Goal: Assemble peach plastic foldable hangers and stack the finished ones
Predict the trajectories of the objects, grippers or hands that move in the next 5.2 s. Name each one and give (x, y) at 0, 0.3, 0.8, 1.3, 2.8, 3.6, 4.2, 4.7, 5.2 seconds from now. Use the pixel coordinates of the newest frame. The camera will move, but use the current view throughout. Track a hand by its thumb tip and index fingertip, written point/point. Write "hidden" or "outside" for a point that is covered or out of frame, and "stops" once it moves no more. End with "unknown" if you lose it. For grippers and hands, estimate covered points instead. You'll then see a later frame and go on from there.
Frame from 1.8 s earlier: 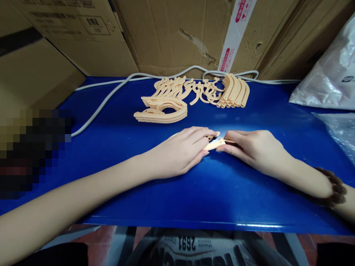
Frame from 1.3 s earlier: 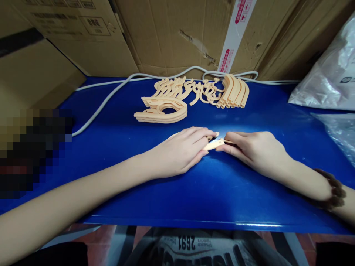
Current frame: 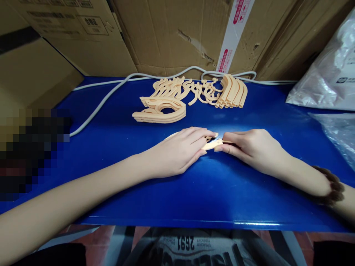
right hand: (219, 144)/(226, 150) (219, 149)/(229, 148) (219, 142)/(231, 147) (218, 144)/(228, 151) (219, 149)/(227, 150) (220, 147)/(229, 148) (219, 149)/(229, 150) (218, 150)/(228, 152) (216, 151)/(226, 151)

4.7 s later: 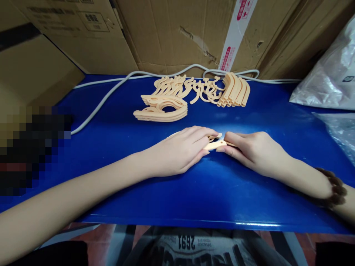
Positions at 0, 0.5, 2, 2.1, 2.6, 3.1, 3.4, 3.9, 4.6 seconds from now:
peach plastic hanger body: (212, 146) (211, 148) (210, 147) (211, 148) (211, 148) (211, 149) (211, 148) (211, 149) (209, 155)
peach plastic hanger arm: (231, 144) (229, 145) (226, 147) (226, 147) (227, 147) (229, 149) (229, 149) (230, 148) (231, 155)
left hand: (209, 152)/(216, 146) (209, 154)/(214, 147) (209, 153)/(211, 149) (209, 153)/(211, 150) (209, 153)/(213, 151) (209, 154)/(214, 151) (209, 154)/(213, 153) (209, 155)/(213, 152) (209, 161)/(210, 158)
right hand: (220, 149)/(230, 152) (218, 151)/(228, 151) (219, 151)/(227, 146) (219, 150)/(228, 146) (220, 149)/(230, 147) (219, 151)/(229, 147) (219, 151)/(228, 148) (219, 152)/(225, 149) (221, 160)/(227, 157)

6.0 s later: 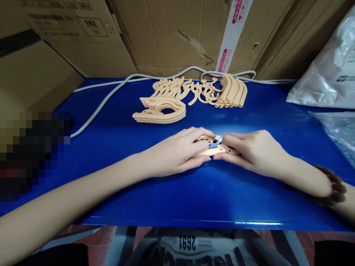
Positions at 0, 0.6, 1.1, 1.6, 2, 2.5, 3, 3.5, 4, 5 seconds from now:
peach plastic hanger body: (207, 151) (209, 150) (209, 148) (209, 150) (209, 148) (208, 149) (208, 150) (210, 147) (210, 142) (210, 149)
peach plastic hanger arm: (231, 150) (231, 148) (232, 145) (231, 149) (232, 146) (231, 147) (231, 148) (233, 143) (233, 140) (228, 148)
left hand: (208, 158)/(207, 157) (208, 156)/(208, 157) (208, 155)/(208, 155) (208, 156)/(209, 155) (208, 154)/(206, 155) (207, 155)/(206, 154) (207, 157)/(209, 155) (210, 154)/(214, 147) (209, 149)/(208, 149) (209, 155)/(209, 153)
right hand: (218, 156)/(229, 152) (217, 152)/(227, 152) (217, 149)/(232, 152) (215, 153)/(224, 153) (215, 149)/(230, 151) (216, 149)/(230, 152) (214, 153)/(233, 153) (219, 147)/(230, 150) (219, 146)/(228, 150) (215, 152)/(218, 149)

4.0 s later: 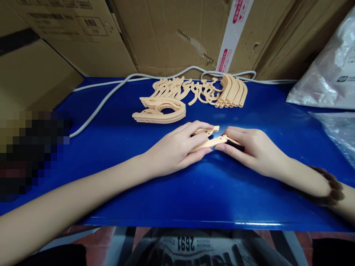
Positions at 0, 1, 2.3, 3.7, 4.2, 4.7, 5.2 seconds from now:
peach plastic hanger body: (210, 143) (209, 149) (209, 156) (208, 151) (207, 151) (207, 152) (206, 154)
peach plastic hanger arm: (233, 140) (228, 148) (231, 155) (233, 148) (232, 147) (230, 148) (229, 150)
left hand: (209, 150)/(208, 149) (209, 155)/(209, 153) (210, 162)/(205, 162) (208, 158)/(205, 155) stops
right hand: (218, 146)/(227, 150) (215, 152)/(218, 149) (218, 161)/(230, 158) (214, 155)/(228, 155) (215, 154)/(231, 154) (215, 155)/(223, 153) (214, 159)/(223, 154)

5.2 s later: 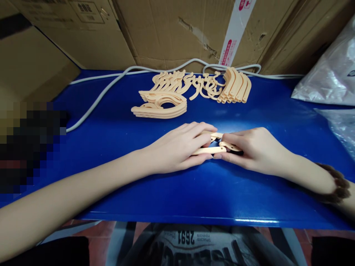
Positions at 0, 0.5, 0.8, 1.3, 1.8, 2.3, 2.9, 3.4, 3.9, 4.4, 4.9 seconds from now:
peach plastic hanger arm: (232, 147) (232, 150) (232, 151) (234, 135) (233, 140) (232, 147) (232, 146) stops
left hand: (211, 156)/(209, 150) (210, 156)/(208, 151) (210, 156)/(210, 149) (211, 151)/(216, 143) (211, 149)/(214, 141) (213, 154)/(209, 139) (212, 154)/(214, 146) (213, 153)/(212, 148) stops
right hand: (217, 155)/(225, 151) (217, 155)/(230, 154) (218, 154)/(227, 153) (221, 144)/(227, 134) (220, 146)/(222, 138) (221, 152)/(223, 145) (219, 152)/(221, 142) (218, 148)/(225, 144) (218, 148)/(226, 147) (219, 149)/(230, 149) (217, 149)/(230, 150)

